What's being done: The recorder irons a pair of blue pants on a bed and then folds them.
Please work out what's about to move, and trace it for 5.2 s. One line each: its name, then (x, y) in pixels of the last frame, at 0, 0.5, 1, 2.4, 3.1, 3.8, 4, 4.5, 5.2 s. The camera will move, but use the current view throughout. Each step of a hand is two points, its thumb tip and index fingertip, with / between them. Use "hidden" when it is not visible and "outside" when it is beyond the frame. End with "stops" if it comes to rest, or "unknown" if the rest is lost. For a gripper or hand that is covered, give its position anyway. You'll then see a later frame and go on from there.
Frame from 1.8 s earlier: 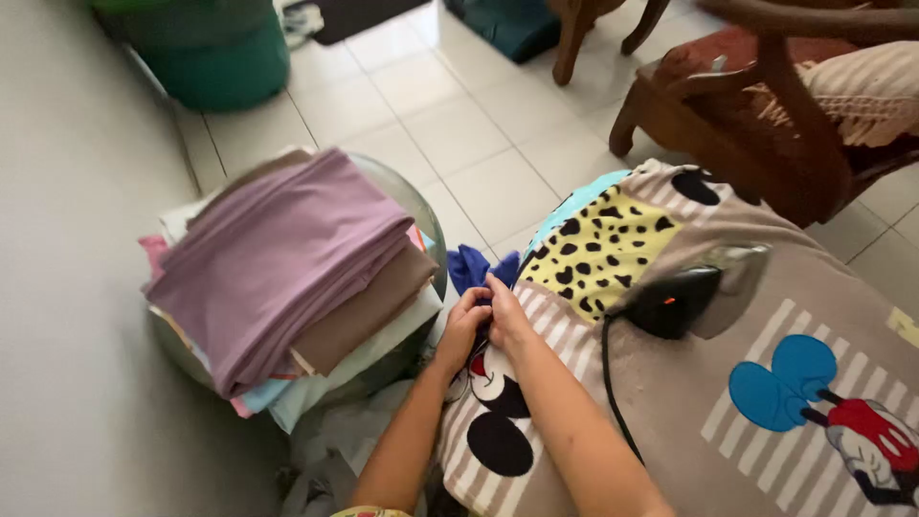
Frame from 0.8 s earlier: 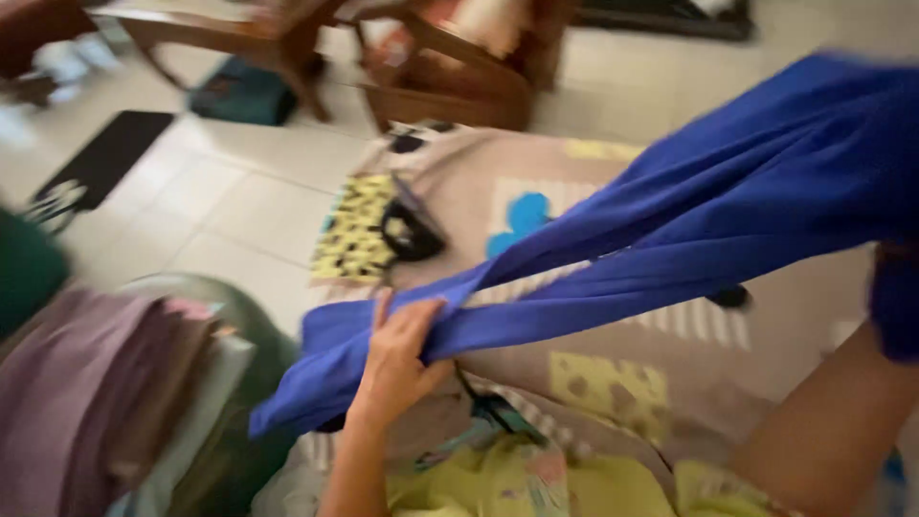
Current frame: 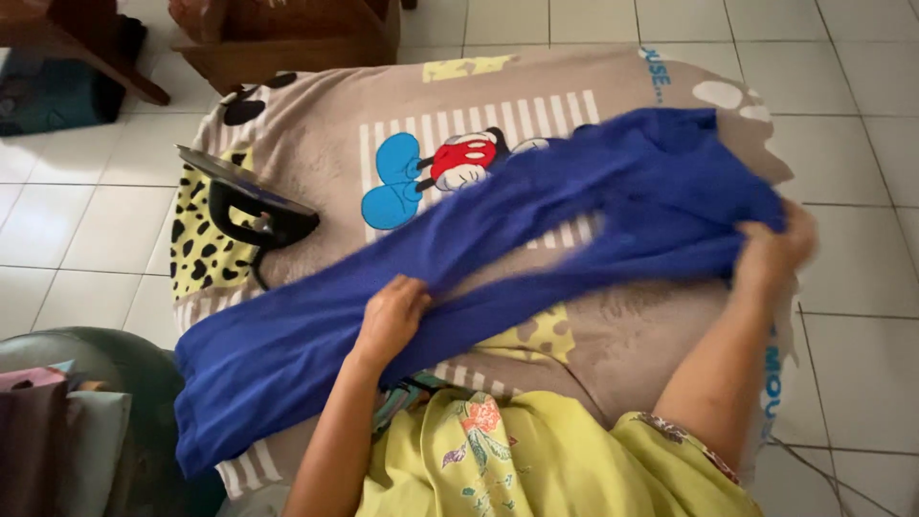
blue pants: (488, 230) (504, 272) (523, 223) (505, 211) (540, 197) (535, 184) (524, 184) (497, 193) (496, 195)
left hand: (425, 297)/(420, 290) (407, 278)/(402, 273) (392, 224)/(395, 220) (265, 247)/(266, 248) (305, 177)/(301, 171) (377, 275)/(367, 267) (384, 276)/(373, 266) (318, 274)/(298, 246) (366, 266)/(325, 245)
right hand: (742, 226)/(780, 201) (618, 188)/(622, 156) (699, 141)/(702, 137) (597, 150)/(596, 130) (711, 113)/(743, 79) (379, 172)/(380, 147) (370, 190)/(373, 165) (338, 215)/(328, 178) (345, 244)/(333, 208)

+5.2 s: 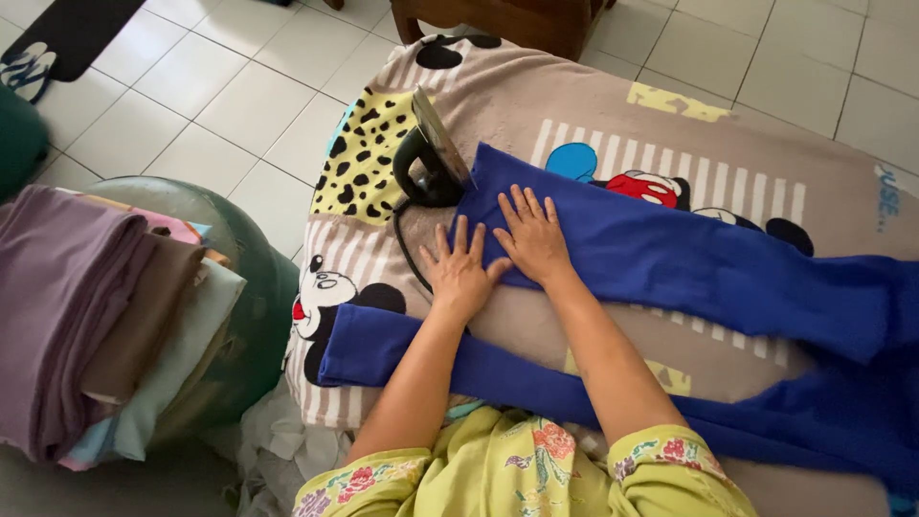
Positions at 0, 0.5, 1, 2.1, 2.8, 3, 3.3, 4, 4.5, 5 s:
blue pants: (675, 266) (670, 259) (632, 261) (730, 287) stops
black and silver clothes iron: (432, 155) (432, 155) (432, 155) (495, 210) (486, 204) (489, 197) (479, 207) (474, 230) (495, 208) (516, 192)
left hand: (507, 264)/(479, 226) (453, 227)/(439, 225) (463, 219)/(458, 220) (511, 180)/(475, 181) (497, 172)/(470, 179) (499, 160)/(474, 165) (490, 164)/(468, 168) (479, 196)/(452, 201) (504, 170)/(475, 175) (529, 161)/(503, 154)
right hand: (495, 233)/(502, 195) (504, 248)/(519, 208) (512, 259)/(531, 216) (597, 245)/(628, 215) (600, 253)/(630, 224) stops

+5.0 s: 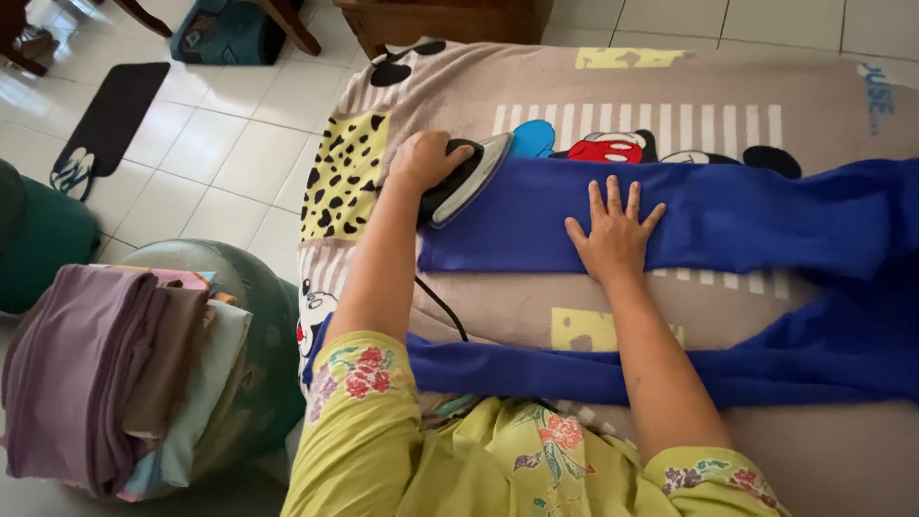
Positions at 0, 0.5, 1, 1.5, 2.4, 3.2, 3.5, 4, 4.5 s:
blue pants: (672, 224) (672, 224) (672, 224) (672, 224) (736, 233) (698, 221) (709, 231) (703, 229) (718, 219)
black and silver clothes iron: (464, 181) (478, 251) (500, 169) (504, 219) (648, 194) (546, 203) (523, 241) (652, 265) (643, 264)
left hand: (468, 148)/(446, 148) (486, 252)/(458, 232) (511, 149)/(483, 142) (513, 211)/(485, 196) (670, 187)/(633, 173) (564, 186)/(527, 181) (530, 235)/(502, 219) (683, 262)/(649, 239) (669, 260)/(633, 241)
right hand: (568, 221)/(596, 183) (586, 213)/(607, 177) (587, 218)/(612, 177) (595, 213)/(622, 175) (896, 147)/outside (869, 244)/(812, 221) (880, 254)/outside (849, 255)/(873, 244) (790, 277)/(781, 299)

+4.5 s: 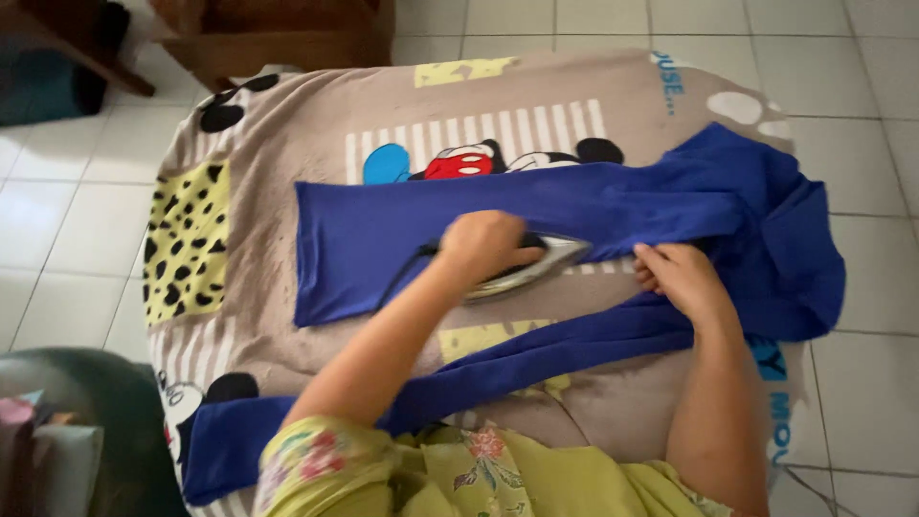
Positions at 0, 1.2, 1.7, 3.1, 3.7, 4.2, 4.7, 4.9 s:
blue pants: (574, 210) (597, 214) (596, 211) (550, 219) stops
black and silver clothes iron: (520, 263) (587, 175) (520, 214) (476, 276) (469, 226) (460, 212) (368, 289) (293, 254)
left hand: (539, 255)/(508, 243) (615, 159)/(588, 153) (537, 194)/(498, 189) (487, 269)/(456, 251) (478, 212)/(443, 207) (472, 187)/(444, 180) (362, 279)/(361, 260) (263, 257)/(273, 238)
right hand: (639, 249)/(638, 268) (653, 210)/(671, 229) (733, 209)/(723, 207) (578, 241)/(580, 218) (576, 247)/(586, 211) (577, 245)/(585, 211) stops

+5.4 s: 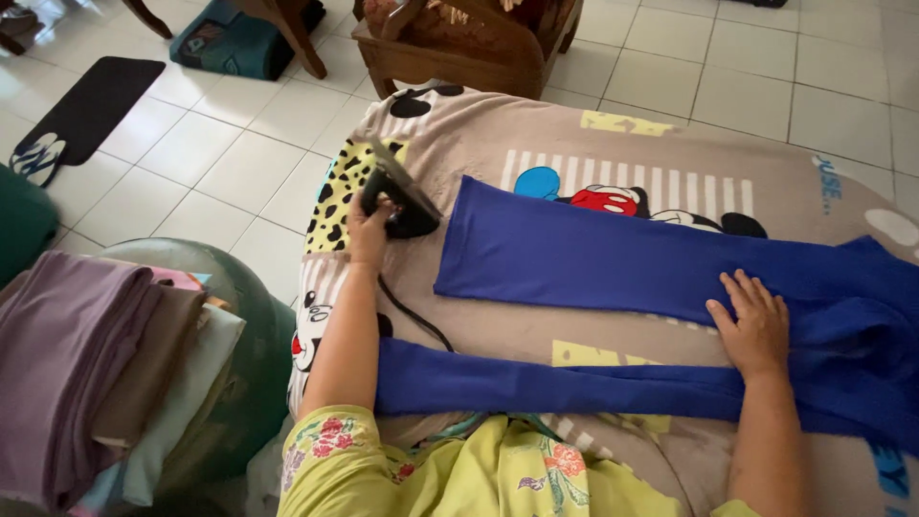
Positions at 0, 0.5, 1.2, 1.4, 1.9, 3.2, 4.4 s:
blue pants: (675, 273) (675, 273) (675, 273) (670, 276) (686, 313) (636, 254) (653, 273)
left hand: (386, 202)/(378, 191) (390, 205)/(377, 208) (413, 265)/(414, 257) (471, 261)/(454, 241) (409, 229)/(397, 226) (587, 260)/(596, 234) (606, 281)/(609, 242)
right hand: (708, 302)/(724, 274) (709, 303)/(725, 276) (702, 307)/(725, 274) (685, 326)/(718, 281) (556, 312)/(550, 300) (669, 266)/(686, 223) outside

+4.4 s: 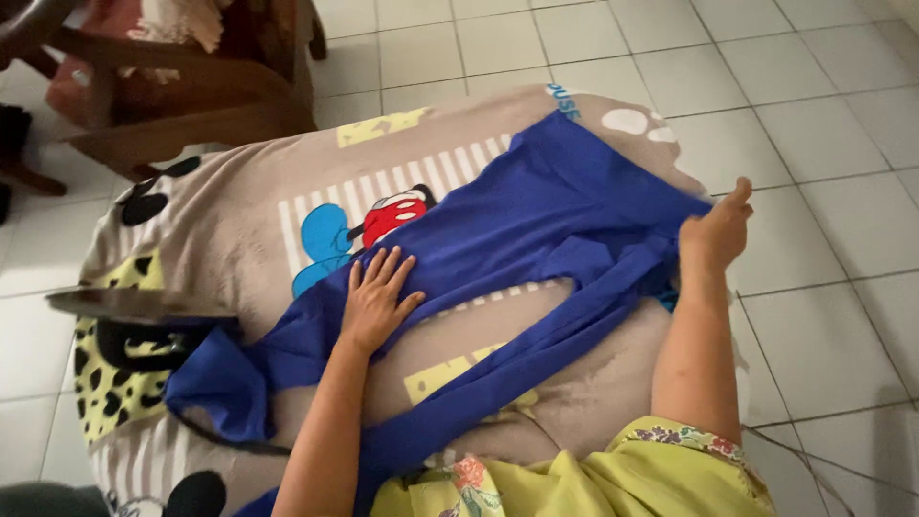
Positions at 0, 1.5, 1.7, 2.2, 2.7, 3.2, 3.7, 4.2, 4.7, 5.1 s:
blue pants: (481, 247) (469, 253) (448, 261) (454, 254) (450, 258) (450, 258) (489, 257) stops
black and silver clothes iron: (146, 325) (146, 325) (146, 325) (146, 325) (146, 325) (162, 302) (386, 262) (427, 227) (427, 258) (410, 321)
left hand: (423, 296)/(410, 256) (401, 291)/(389, 253) (364, 295)/(353, 273) (382, 302)/(353, 268) (276, 296)/(265, 284) (154, 324)/(141, 334) (390, 248)/(345, 244) (434, 206)/(404, 206) (436, 237)/(403, 230) (413, 313)/(378, 307)
right hand: (699, 217)/(741, 185) (524, 214)/(522, 188) (479, 188)/(466, 168) (492, 184)/(494, 156) (537, 290)/(531, 255) (534, 286)/(538, 274) (559, 254)/(548, 245) (555, 280)/(556, 271) (542, 264)/(540, 272) (550, 267)/(545, 269)

